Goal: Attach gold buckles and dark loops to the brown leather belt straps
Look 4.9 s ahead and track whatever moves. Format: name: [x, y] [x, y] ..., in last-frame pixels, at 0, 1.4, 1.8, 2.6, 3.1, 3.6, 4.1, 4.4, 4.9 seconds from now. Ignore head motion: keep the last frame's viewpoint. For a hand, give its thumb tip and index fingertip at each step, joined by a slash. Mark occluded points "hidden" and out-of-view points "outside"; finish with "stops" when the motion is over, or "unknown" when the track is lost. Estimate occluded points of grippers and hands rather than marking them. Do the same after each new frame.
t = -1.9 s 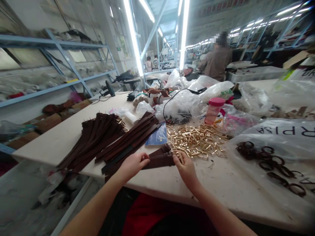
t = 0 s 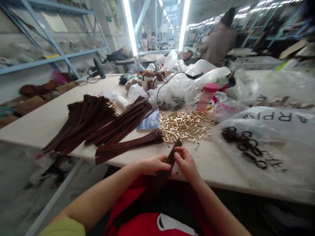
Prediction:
brown leather strap: [160, 178] [164, 160] [165, 165] [164, 167] [158, 175] [150, 180] [155, 174] [160, 165] [157, 166]
dark belt loop: hidden [248, 133] [254, 137] [189, 146] [184, 151] [172, 160] [173, 158] [173, 152] [166, 154]
left hand: [172, 169]/[175, 167] [178, 153]/[173, 154] [175, 164]/[175, 160] [175, 161]/[176, 165] [175, 164]/[174, 167] [168, 162]/[171, 167] [172, 157]/[176, 156] [174, 150]/[175, 156] [171, 151]/[172, 155]
right hand: [176, 153]/[176, 150] [248, 136]/[245, 132] [252, 136]/[256, 141] [193, 146]/[190, 143] [188, 149]/[183, 149] [173, 158]/[173, 158] [174, 156]/[174, 155] [177, 153]/[177, 149] [187, 137]/[191, 136]

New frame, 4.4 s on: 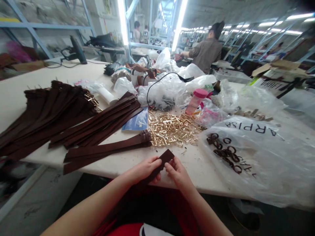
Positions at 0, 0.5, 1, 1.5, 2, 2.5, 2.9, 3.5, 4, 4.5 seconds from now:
brown leather strap: [147, 178] [142, 180] [147, 181] [138, 194] [141, 194] [143, 194] [140, 201] [142, 204] [143, 207] [151, 195]
dark belt loop: [162, 162] [154, 165] hidden hidden hidden hidden hidden hidden hidden hidden
gold buckle: hidden [179, 141] [177, 155] [171, 171] [169, 174] [164, 173] [157, 181] [160, 184] [159, 186] [164, 181]
left hand: [163, 161]/[164, 166] [160, 161]/[160, 165] [164, 167]/[162, 169] [162, 181]/[161, 184] [163, 181]/[161, 187] [161, 183]/[162, 185] [161, 187]/[163, 192] [163, 186]/[165, 191] [164, 189]/[165, 192] [172, 189]/[167, 190]
right hand: [166, 163]/[166, 158] [176, 143]/[179, 142] [179, 152]/[174, 154] [173, 165]/[163, 163] [172, 165]/[163, 162] [169, 169]/[165, 173] [159, 187]/[153, 181] [166, 178]/[156, 176] [165, 184]/[164, 181] [171, 179]/[170, 176]

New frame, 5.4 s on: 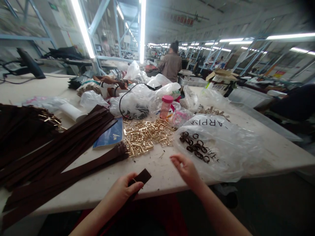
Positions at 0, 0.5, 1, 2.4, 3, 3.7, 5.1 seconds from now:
brown leather strap: [123, 203] [113, 218] [119, 215] [111, 224] [106, 228] [110, 226] [111, 235]
gold buckle: [136, 182] [131, 196] [137, 195] [130, 191] [128, 193] [132, 194] [151, 195]
dark belt loop: hidden [198, 143] [193, 145] [139, 185] [142, 190] [138, 198] [135, 209]
left hand: [144, 184]/[142, 185] [139, 193]/[135, 198] [142, 195]/[140, 198] [138, 192]/[138, 198] [128, 201]/[133, 182] [133, 199]/[131, 180] [129, 200]/[135, 207]
right hand: [174, 159]/[171, 158] [198, 144]/[196, 142] [194, 145]/[195, 144] [141, 180]/[134, 174] [145, 181]/[135, 187] [137, 194]/[131, 197] [138, 198]/[137, 195]

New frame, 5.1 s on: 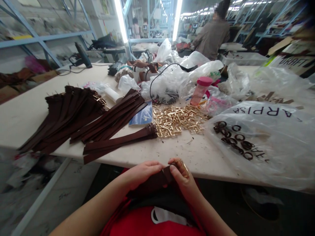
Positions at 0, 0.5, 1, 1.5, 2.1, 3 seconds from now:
brown leather strap: [150, 185] [151, 181] [151, 183] [135, 165] [133, 171] [126, 151]
bundle of buckled brown belts: [120, 142] [120, 142] [120, 142] [120, 142] [120, 142] [127, 147]
dark belt loop: [163, 176] [165, 173] [166, 177] [158, 160] hidden hidden
gold buckle: [184, 167] [184, 166] [184, 173] [176, 155] [158, 158] [160, 138]
dark belt loop: [168, 174] [171, 171] [171, 176] [164, 158] [148, 158] hidden
left hand: [165, 165]/[168, 173] [165, 175]/[167, 173] [167, 171]/[167, 177] [132, 167]/[134, 162] [148, 167]/[149, 157] [134, 148]/[132, 135]
right hand: [171, 166]/[169, 165] [174, 165]/[173, 164] [175, 169]/[170, 169] [170, 151]/[163, 152] [151, 155]/[149, 153] [159, 144]/[161, 138]

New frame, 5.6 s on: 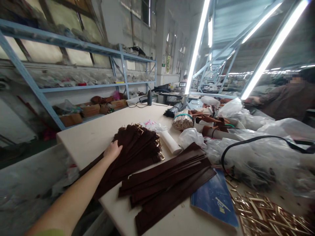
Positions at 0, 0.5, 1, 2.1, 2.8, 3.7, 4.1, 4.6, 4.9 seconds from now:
brown leather strap: hidden [171, 181] [184, 183] hidden hidden hidden hidden hidden hidden
left hand: [122, 146]/[119, 142] [187, 182]/[184, 175] [196, 182]/[191, 177] unknown

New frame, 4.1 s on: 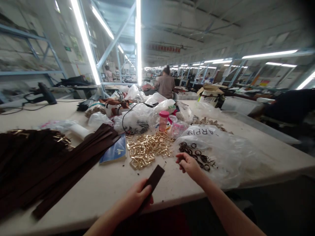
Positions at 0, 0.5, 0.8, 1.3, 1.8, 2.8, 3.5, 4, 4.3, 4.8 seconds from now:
brown leather strap: [143, 197] [135, 204] [133, 209] [134, 201] [131, 196] [134, 191] [130, 203] [130, 208] [130, 211] [127, 216]
dark belt loop: [179, 161] [156, 172] [152, 182] [142, 187] hidden hidden hidden hidden hidden hidden
gold buckle: hidden hidden hidden hidden [164, 154] [162, 162] [148, 175] [147, 180] [143, 188] [139, 198]
left hand: [154, 186]/[153, 190] [146, 190]/[148, 195] [147, 194]/[149, 201] [144, 182]/[145, 183] [140, 180]/[140, 187] [140, 186]/[139, 191] [140, 186]/[141, 190] [143, 189]/[143, 196] [144, 191]/[145, 198] [142, 199]/[143, 202]
right hand: [181, 162]/[177, 157] [157, 173]/[153, 168] [152, 183]/[149, 177] [143, 187]/[139, 191] [166, 155]/[164, 154] [164, 159]/[163, 159] [151, 169]/[149, 168] [149, 175]/[145, 174] [145, 182]/[146, 182] [145, 189]/[142, 190]

